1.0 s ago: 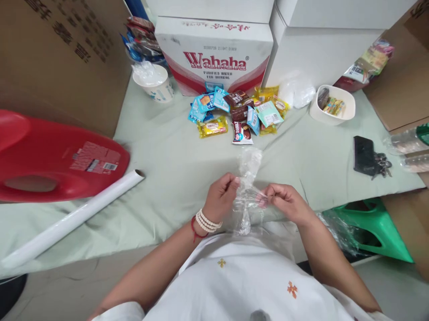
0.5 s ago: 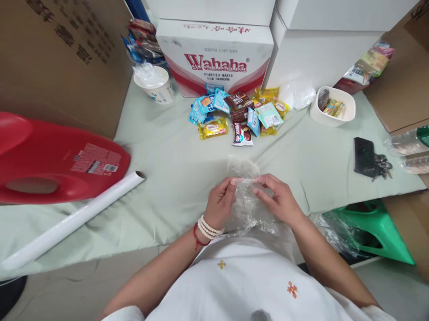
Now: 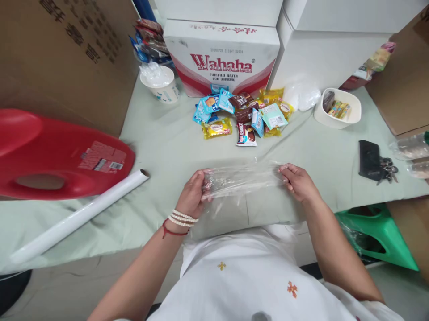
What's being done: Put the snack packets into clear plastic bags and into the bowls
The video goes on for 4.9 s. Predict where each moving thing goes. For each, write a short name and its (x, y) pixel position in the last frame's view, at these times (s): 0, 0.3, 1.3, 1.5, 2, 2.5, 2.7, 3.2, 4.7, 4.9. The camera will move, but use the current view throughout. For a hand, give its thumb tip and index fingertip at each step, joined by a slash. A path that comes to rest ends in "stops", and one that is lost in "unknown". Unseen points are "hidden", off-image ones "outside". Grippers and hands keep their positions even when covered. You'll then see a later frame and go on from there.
clear plastic bag: (241, 182) (243, 183) (253, 187) (250, 187) (252, 191) stops
mint green snack packet: (273, 116) (273, 116) (273, 116) (273, 116) (273, 116) (276, 116) (293, 108) (259, 118) (245, 191) (247, 192)
left hand: (207, 169)/(213, 172) (210, 186)/(209, 177) (233, 207)/(227, 177) (229, 198)/(227, 176) (225, 190)/(221, 168) (226, 191)/(221, 168) (225, 191)/(220, 168) (224, 190)/(221, 168) (228, 197)/(220, 168) (228, 197)/(220, 168)
right hand: (277, 167)/(279, 172) (275, 164)/(278, 168) (305, 198)/(295, 197) (275, 174)/(263, 171) (285, 161)/(282, 156) (280, 119)/(286, 118) (290, 115)/(295, 112) (259, 123)/(262, 122) (253, 202)/(246, 194) (253, 126)/(251, 130)

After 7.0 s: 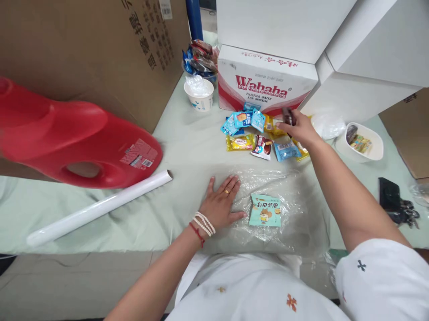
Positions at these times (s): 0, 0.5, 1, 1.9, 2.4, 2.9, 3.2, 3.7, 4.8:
clear plastic bag: (267, 210) (267, 210) (267, 210) (267, 210) (267, 210) (266, 200) (266, 198) (262, 202) (272, 206)
mint green snack packet: (265, 210) (264, 211) (292, 177) (304, 168) stops
dark brown snack packet: (288, 118) (277, 204) (304, 170) (255, 206) (267, 209) (267, 209) (267, 209) (265, 207) (268, 205)
dark brown snack packet: (288, 115) (277, 201) (305, 169) (255, 205) (266, 207) (266, 207) (266, 207) (264, 205) (265, 202)
left hand: (246, 213)/(241, 183) (245, 214)/(241, 182) (243, 222)/(240, 182) (242, 224)/(239, 184) (231, 226)/(241, 200) (231, 205)/(231, 209) (230, 196)/(227, 186) (238, 191)/(232, 174) (254, 202)/(254, 206)
right hand: (275, 127)/(282, 123) (278, 210)/(277, 198) (298, 181)/(306, 169) (262, 213)/(256, 198) (278, 247)/(275, 218) (295, 212)/(289, 214) (276, 180)/(274, 168) (267, 193)/(261, 193) (268, 215)/(256, 210)

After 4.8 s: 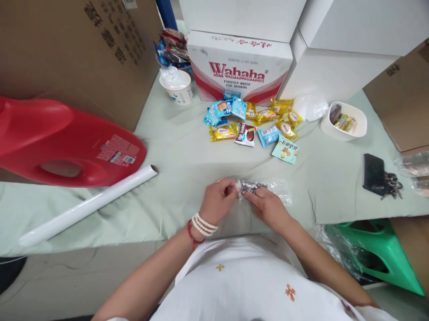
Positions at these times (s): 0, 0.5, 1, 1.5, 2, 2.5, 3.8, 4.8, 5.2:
clear plastic bag: (253, 189) (263, 191) (264, 191) (263, 193) (264, 179) (370, 116) (342, 118) stops
dark brown snack packet: (249, 188) (259, 191) (260, 191) (258, 193) (265, 178) (369, 117) (344, 117) stops
dark brown snack packet: (249, 187) (259, 190) (259, 190) (256, 191) (262, 178) (368, 117) hidden hidden hidden
white paper cup: (178, 87) (178, 87) (178, 87) (178, 87) (178, 87) (178, 87) (213, 141) (247, 187) (250, 188)
bunch of folded plastic bags: (172, 77) (172, 77) (172, 77) (172, 77) (172, 77) (172, 77) (216, 141) (255, 183) (285, 152)
left hand: (238, 188)/(239, 191) (254, 191)/(254, 188) (255, 191)/(254, 189) (256, 192)/(248, 185) (273, 207)/(277, 193) (206, 213)/(208, 204) (208, 161)/(209, 161) (231, 198)/(239, 179) (234, 207)/(245, 205)
right hand: (254, 199)/(242, 196) (278, 191)/(272, 186) (280, 196)/(274, 191) (276, 194)/(279, 184) (270, 195)/(260, 187) (374, 115)/(373, 115) (340, 204)/(338, 194) (262, 190)/(259, 172) unknown

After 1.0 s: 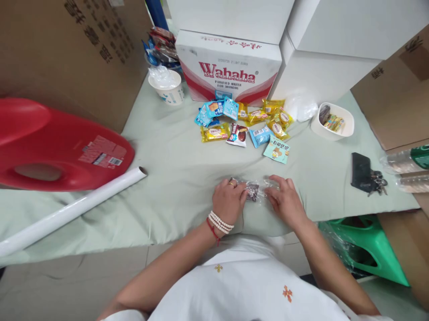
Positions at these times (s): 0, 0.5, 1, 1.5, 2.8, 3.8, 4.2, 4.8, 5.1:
clear plastic bag: (255, 191) (254, 192) (254, 178) (358, 117) (331, 118) stops
dark brown snack packet: (251, 191) (248, 192) (255, 178) (356, 117) (331, 117) stops
dark brown snack packet: (251, 190) (248, 191) (254, 177) (357, 117) hidden hidden hidden hidden hidden
white paper cup: (168, 87) (168, 87) (168, 87) (168, 87) (204, 141) (237, 187) (239, 188) (324, 174) (395, 91)
bunch of folded plastic bags: (162, 77) (162, 77) (162, 77) (162, 77) (207, 140) (246, 183) (276, 152) (310, 116) (310, 116)
left hand: (247, 190)/(246, 189) (248, 191)/(240, 185) (264, 206)/(268, 193) (197, 214)/(199, 205) (198, 161)/(200, 161) (222, 198)/(229, 179) (224, 207)/(235, 205) (244, 210)/(255, 196) (217, 206)/(220, 196)
right hand: (272, 195)/(266, 190) (268, 193)/(271, 184) (261, 194)/(252, 186) (362, 115)/(361, 115) (328, 202)/(326, 192) (252, 190)/(249, 171) unknown

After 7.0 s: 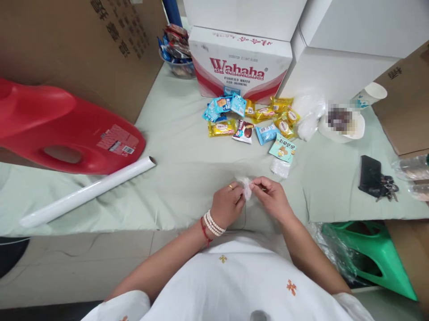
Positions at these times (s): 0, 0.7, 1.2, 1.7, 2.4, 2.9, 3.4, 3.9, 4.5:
clear plastic bag: (246, 187) (242, 174) (231, 178) (239, 183) (210, 178) (210, 183) (214, 178) (216, 178) (236, 155)
left hand: (244, 197)/(244, 200) (234, 182)/(232, 185) (242, 189)/(237, 192) (226, 182)/(220, 187) (212, 177)/(212, 194) (217, 187)/(219, 193) (230, 196)/(233, 203) (219, 192)/(223, 198) (240, 169)/(237, 176)
right hand: (254, 184)/(253, 186) (269, 190)/(271, 186) (253, 182)/(253, 188) (296, 174)/(296, 178) (252, 176)/(257, 181) (255, 178)/(259, 179) (255, 190)/(252, 191) (257, 190)/(259, 196) (273, 193)/(277, 201)

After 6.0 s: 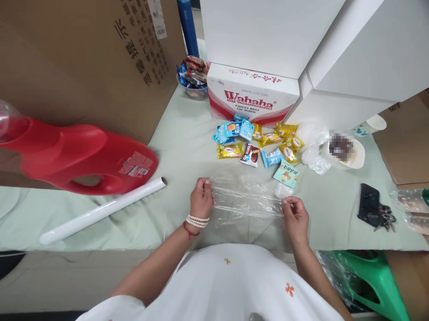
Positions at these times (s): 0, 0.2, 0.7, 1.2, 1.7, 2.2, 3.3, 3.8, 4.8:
white and brown snack packet: (251, 155) (251, 155) (247, 155) (248, 172) (227, 207) (227, 207) (231, 197) (224, 212) (224, 211)
clear plastic bag: (245, 199) (241, 200) (239, 211) (229, 213) (229, 213) (228, 217) (223, 213) (223, 213) (224, 201)
left hand: (210, 181)/(211, 187) (203, 182)/(203, 183) (229, 224)/(231, 199) (221, 227)/(226, 197) (201, 239)/(221, 221) (199, 247)/(214, 239) (204, 235)/(205, 213) (183, 252)/(203, 229) (203, 198)/(192, 178)
right hand: (283, 200)/(283, 201) (279, 196)/(279, 197) (247, 151)/(254, 149) (254, 176)/(244, 164) (256, 232)/(246, 216) (263, 226)/(259, 228) (236, 204)/(230, 192) (229, 228)/(222, 206) (232, 187)/(233, 171)

